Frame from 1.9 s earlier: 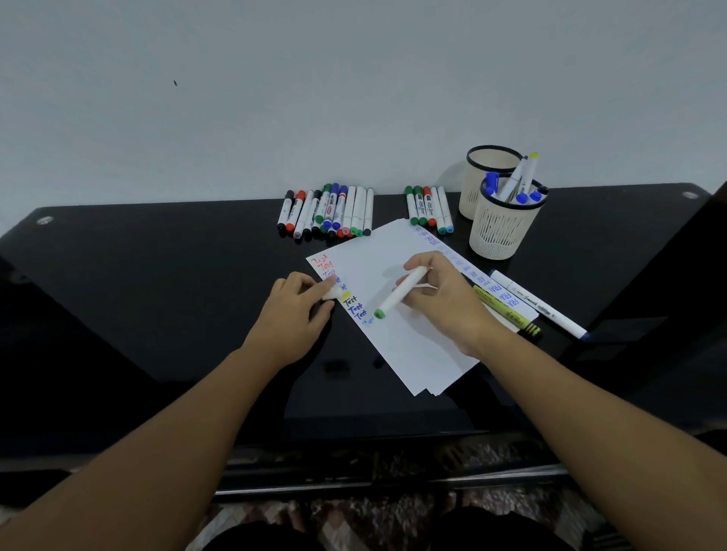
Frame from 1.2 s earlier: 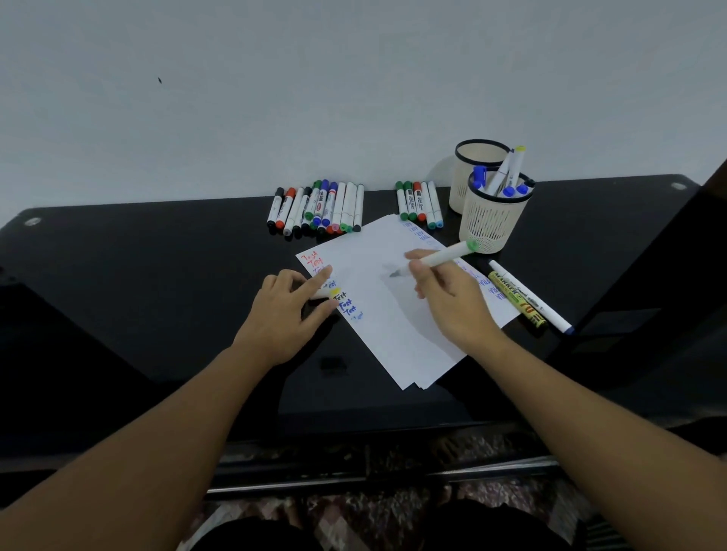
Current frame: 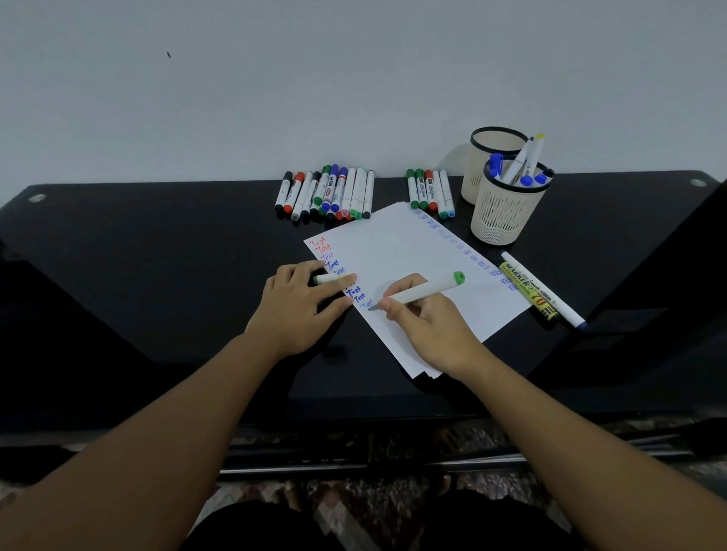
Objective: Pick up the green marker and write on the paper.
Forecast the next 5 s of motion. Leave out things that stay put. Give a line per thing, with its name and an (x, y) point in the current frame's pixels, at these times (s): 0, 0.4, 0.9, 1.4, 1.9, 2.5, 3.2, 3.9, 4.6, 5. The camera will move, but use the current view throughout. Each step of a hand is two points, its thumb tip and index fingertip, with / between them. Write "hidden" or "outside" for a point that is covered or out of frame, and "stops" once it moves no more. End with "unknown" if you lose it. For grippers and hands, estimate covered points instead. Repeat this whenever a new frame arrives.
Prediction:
white marker with green end: (420, 291) (417, 292) (416, 293) (420, 292) (422, 291) (426, 290) (423, 290) (427, 288) (419, 298) (395, 278)
left hand: (344, 295)/(351, 274) (344, 295)/(351, 274) (345, 295)/(352, 274) (345, 294)/(352, 274) (345, 295)/(351, 274) (345, 295)/(351, 274) (344, 295)/(351, 273) (345, 294)/(351, 267) (324, 283)/(328, 275) (334, 276)/(340, 268)
right hand: (383, 298)/(386, 299) (382, 299)/(383, 302) (382, 300)/(384, 301) (386, 298)/(388, 302) (389, 296)/(390, 298) (392, 296)/(392, 298) (391, 297)/(392, 300) (394, 292)/(394, 293) (406, 274)/(396, 261) (386, 281)/(376, 271)

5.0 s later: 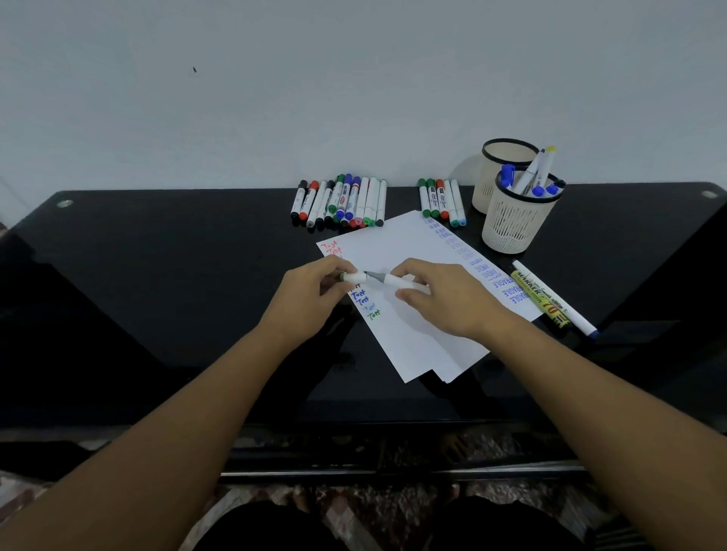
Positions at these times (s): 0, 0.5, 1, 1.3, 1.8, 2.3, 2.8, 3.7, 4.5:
white marker with green end: (409, 285) (412, 291) (411, 294) (418, 290) (505, 285) (523, 283) (529, 247) (543, 170) hidden
white marker cap with green tip: (353, 277) (362, 282) (385, 283) (401, 278) (493, 268) (510, 267) hidden hidden hidden
left hand: (350, 282)/(356, 274) (357, 289)/(364, 279) (373, 300)/(363, 260) (377, 306)/(365, 280) (385, 314)/(375, 287) stops
right hand: (400, 287)/(391, 278) (401, 294)/(392, 283) (401, 284)/(375, 267) (414, 287)/(389, 270) (500, 285)/(495, 259) (526, 283)/(517, 259) (518, 279)/(508, 261) (519, 170)/(522, 174) (519, 155)/(518, 180)

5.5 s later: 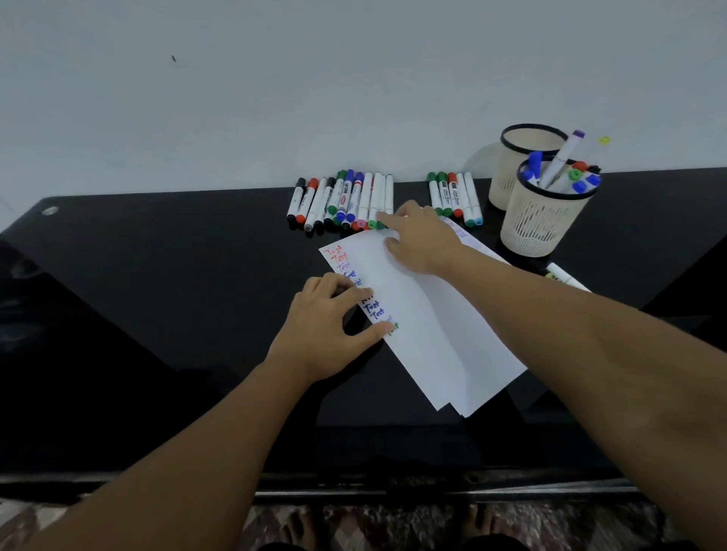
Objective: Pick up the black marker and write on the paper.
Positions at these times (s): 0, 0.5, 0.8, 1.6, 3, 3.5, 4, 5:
white marker with black end: (390, 197) (404, 206) (406, 214) (446, 280) (425, 300) (460, 277) (453, 328) (457, 317)
white marker cap with black tip: hidden hidden hidden (484, 228) (351, 306) hidden hidden hidden
left hand: (386, 322)/(371, 290) (388, 324)/(373, 291) (388, 324)/(372, 291) (363, 295)/(347, 254) (342, 314)/(354, 292) (349, 316)/(364, 288) (350, 315)/(370, 295) (359, 313)/(371, 294)
right hand: (390, 237)/(380, 213) (391, 233)/(398, 220) (392, 240)/(407, 237) (473, 215)/(461, 234) (435, 288)/(404, 279) (436, 283)/(418, 290) (409, 330)/(409, 319) (418, 322)/(417, 330)

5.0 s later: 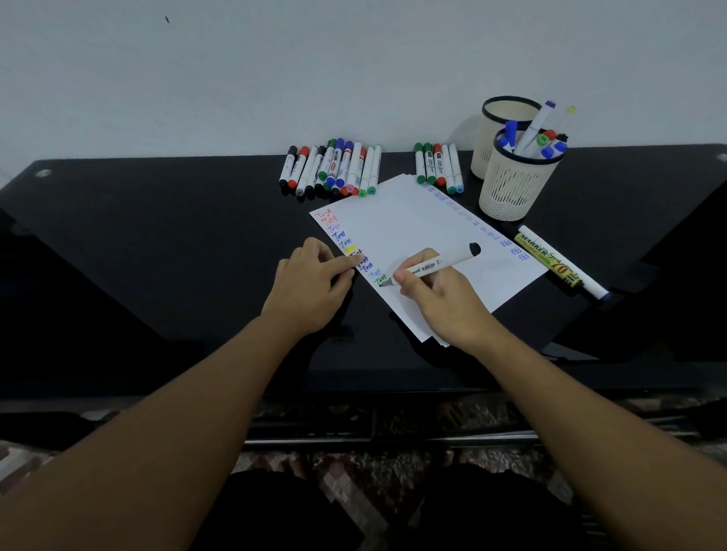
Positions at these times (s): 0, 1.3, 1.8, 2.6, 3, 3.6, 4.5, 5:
white marker with black end: (433, 265) (434, 265) (435, 265) (440, 263) (437, 266) (441, 264) (449, 260) (426, 252)
left hand: (347, 267)/(358, 251) (347, 268)/(358, 252) (346, 267)/(357, 251) (347, 267)/(359, 252) (346, 267)/(358, 252) (347, 268)/(358, 252) (347, 266)/(358, 249) (340, 265)/(340, 242)
right hand: (398, 270)/(397, 277) (403, 271)/(401, 275) (402, 270)/(401, 276) (406, 269)/(405, 277) (404, 272)/(402, 279) (408, 268)/(409, 275) (413, 257)/(413, 263) (429, 279)/(416, 227)

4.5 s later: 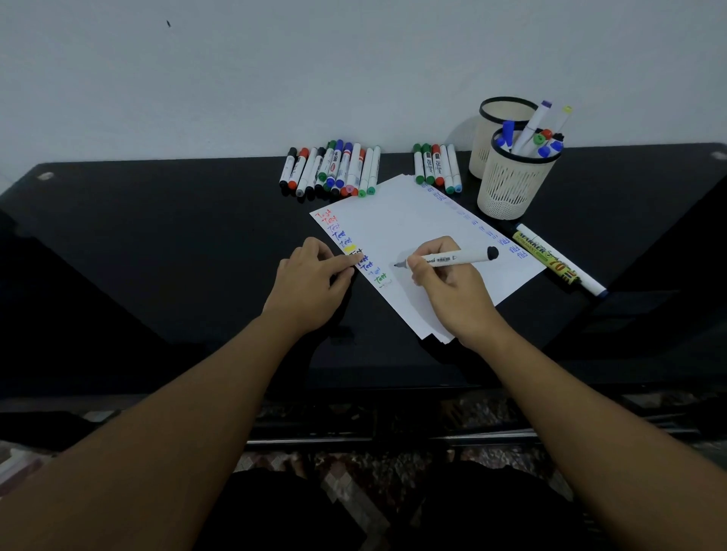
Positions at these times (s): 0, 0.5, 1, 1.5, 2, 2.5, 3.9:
white marker with black end: (448, 258) (425, 250) (439, 259) (413, 257) (401, 273) (409, 267) (517, 254)
white marker cap with black tip: hidden (337, 264) (333, 260) (331, 257) (362, 269) (383, 256) (498, 237)
left hand: (347, 265)/(358, 249) (340, 264)/(340, 241) (333, 260)/(340, 249) (338, 262)/(322, 237) (367, 277)/(356, 239) (358, 266)/(355, 222) (381, 280)/(368, 251)
right hand: (412, 255)/(413, 261) (428, 278)/(415, 226) (422, 244)/(423, 218) (406, 260)/(401, 251) (391, 275)/(385, 262) (396, 266)/(371, 238) (516, 251)/(522, 242)

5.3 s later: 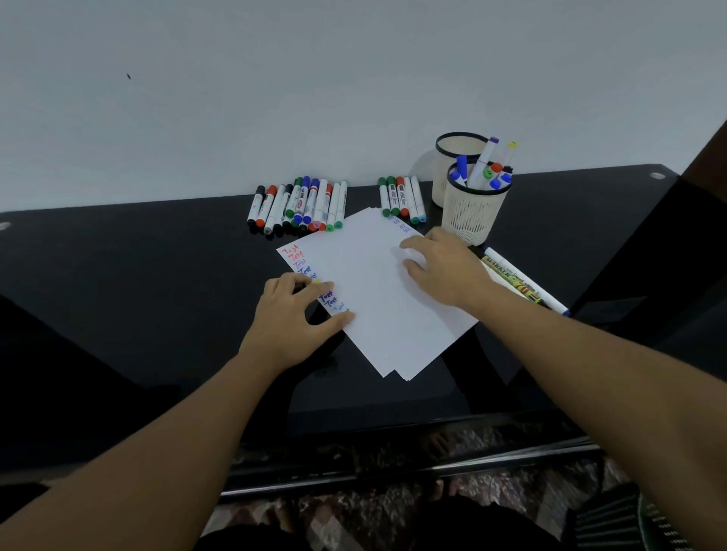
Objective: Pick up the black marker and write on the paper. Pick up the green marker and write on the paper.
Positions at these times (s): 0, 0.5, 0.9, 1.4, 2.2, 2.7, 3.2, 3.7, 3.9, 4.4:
whiteboard marker with dark green cap: (384, 197) (384, 197) (386, 199) (387, 208) (430, 208) (403, 199) (405, 213) (395, 198) (391, 182) (396, 236)
left hand: (346, 311)/(330, 283) (345, 306)/(331, 282) (346, 306)/(332, 283) (346, 307)/(332, 281) (345, 304)/(330, 281) (348, 306)/(331, 284) (348, 306)/(331, 289) (344, 288)/(334, 268) (344, 287)/(334, 264) (345, 288)/(327, 260)
right hand: (406, 259)/(401, 243) (371, 223)/(375, 210) (378, 226)/(387, 215) (391, 230)/(393, 228) (444, 208)/(438, 204) (419, 203)/(416, 189) (409, 220)/(422, 211) (402, 207)/(411, 189) (389, 190)/(400, 192) (369, 266)/(404, 230)

